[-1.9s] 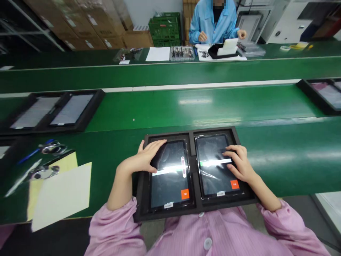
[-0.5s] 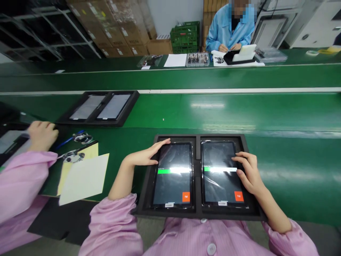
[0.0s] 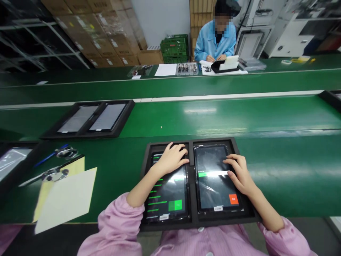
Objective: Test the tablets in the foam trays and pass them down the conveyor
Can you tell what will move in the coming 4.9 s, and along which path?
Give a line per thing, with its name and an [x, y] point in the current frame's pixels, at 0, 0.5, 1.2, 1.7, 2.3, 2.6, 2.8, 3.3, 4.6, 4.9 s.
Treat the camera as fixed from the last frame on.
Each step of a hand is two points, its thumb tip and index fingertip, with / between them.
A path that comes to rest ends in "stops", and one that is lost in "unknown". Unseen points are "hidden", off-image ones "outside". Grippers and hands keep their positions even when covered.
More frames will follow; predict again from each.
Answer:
black foam tray with two tablets: [193, 181] [193, 181] [193, 181] [193, 184] [187, 124] [228, 114] stops
black foam tray with two tablets: [92, 119] [92, 119] [92, 119] [92, 119] [92, 119] [92, 119] [116, 112] [123, 115] [179, 163] [188, 185]
left hand: [189, 159]/[187, 155] [185, 155]/[187, 155] [181, 155]/[187, 156] [186, 204]/[193, 177] [191, 148]/[193, 140] [188, 152]/[193, 148] [164, 131]/[151, 126] [173, 129]/[160, 124] [219, 211]/[210, 205] [162, 190]/[161, 179]
right hand: [228, 170]/[222, 162] [207, 210]/[198, 193] [235, 162]/[227, 151] [236, 163]/[227, 151] [240, 151]/[242, 141] [228, 157]/[222, 157] [219, 159]/[213, 158] [208, 156]/[201, 155] [212, 170]/[209, 158] [239, 189]/[232, 172]

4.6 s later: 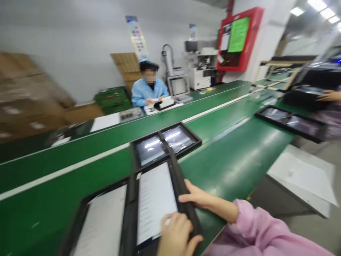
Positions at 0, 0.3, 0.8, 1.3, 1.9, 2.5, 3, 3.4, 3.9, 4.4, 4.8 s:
black foam tray with two tablets: [131, 217] [157, 236] [161, 234] [157, 228] stops
left hand: [201, 238]/[192, 239] outside outside outside outside outside [118, 234]/[120, 230] [143, 207]/[143, 204] [138, 209]/[137, 211] [129, 204]/[133, 201] [132, 202]/[129, 211]
right hand: [178, 199]/[174, 189] [210, 199]/[201, 187] [184, 241]/[173, 229] [186, 221]/[179, 214] [187, 206]/[183, 200] [182, 211]/[178, 200] [181, 181]/[184, 182] [175, 181]/[176, 179] [178, 173]/[179, 176] [182, 164]/[182, 168] [178, 165]/[184, 168]

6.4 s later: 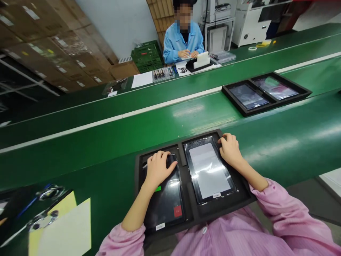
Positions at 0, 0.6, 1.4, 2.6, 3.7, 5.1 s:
left hand: [172, 161]/[169, 155] [176, 163]/[170, 156] [175, 162]/[171, 157] [156, 154]/[160, 153] [151, 157]/[158, 156] [152, 158]/[154, 158]
right hand: [222, 146]/[217, 143] [223, 148]/[218, 147] [219, 146]/[214, 142] [225, 139]/[219, 132] stops

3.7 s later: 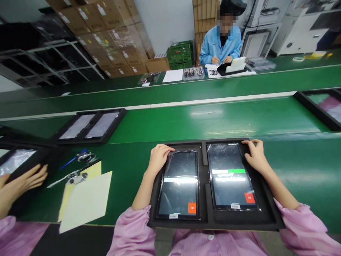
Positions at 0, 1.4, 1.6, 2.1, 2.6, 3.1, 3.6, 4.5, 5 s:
black foam tray with two tablets: [206, 182] [206, 182] [206, 182] [206, 182] [206, 182] [206, 182] [206, 182] [206, 182] [202, 189]
left hand: [168, 150]/[174, 151] [169, 151]/[170, 151] [169, 152]/[170, 151] [170, 151]/[170, 151] [170, 151]/[170, 151] [170, 151]/[170, 151] [168, 176]/[165, 161] [200, 168]/[199, 156] [200, 176]/[198, 158]
right hand: [247, 153]/[241, 143] [246, 153]/[241, 143] [246, 154]/[241, 142] [246, 154]/[241, 143] [246, 154]/[241, 142] [246, 153]/[241, 142] [240, 185]/[235, 176] [250, 158]/[240, 147] [248, 155]/[241, 149]

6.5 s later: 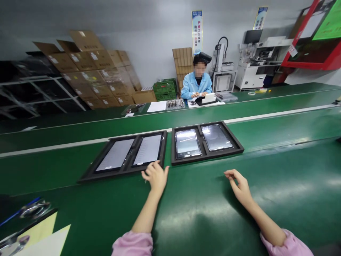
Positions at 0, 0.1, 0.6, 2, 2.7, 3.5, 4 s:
black foam tray with two tablets: [131, 154] [132, 154] [136, 169] [187, 217] stops
left hand: [167, 166]/[161, 162] [161, 166]/[157, 165] [166, 173]/[161, 175] [151, 245]/[141, 221] [154, 244]/[147, 221] [151, 224]/[147, 205] [181, 184]/[183, 174]
right hand: [230, 176]/[224, 175] [230, 175]/[224, 175] [224, 173]/[222, 171] [216, 225]/[210, 207] [221, 213]/[215, 203] [221, 215]/[216, 200] [215, 221]/[210, 197]

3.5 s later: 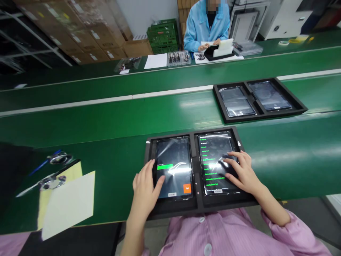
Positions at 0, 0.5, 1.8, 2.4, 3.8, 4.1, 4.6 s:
left hand: [162, 174]/[157, 160] [188, 145]/[190, 137] [177, 142]/[180, 143] [184, 137]/[186, 138] [175, 140]/[179, 140] [180, 150]/[181, 140] [181, 143]/[183, 141]
right hand: [225, 172]/[221, 160] [219, 176]/[216, 158] [228, 133]/[223, 139] [230, 133]/[228, 135] [213, 130]/[223, 133] [215, 150]/[222, 135] [227, 143]/[224, 135]

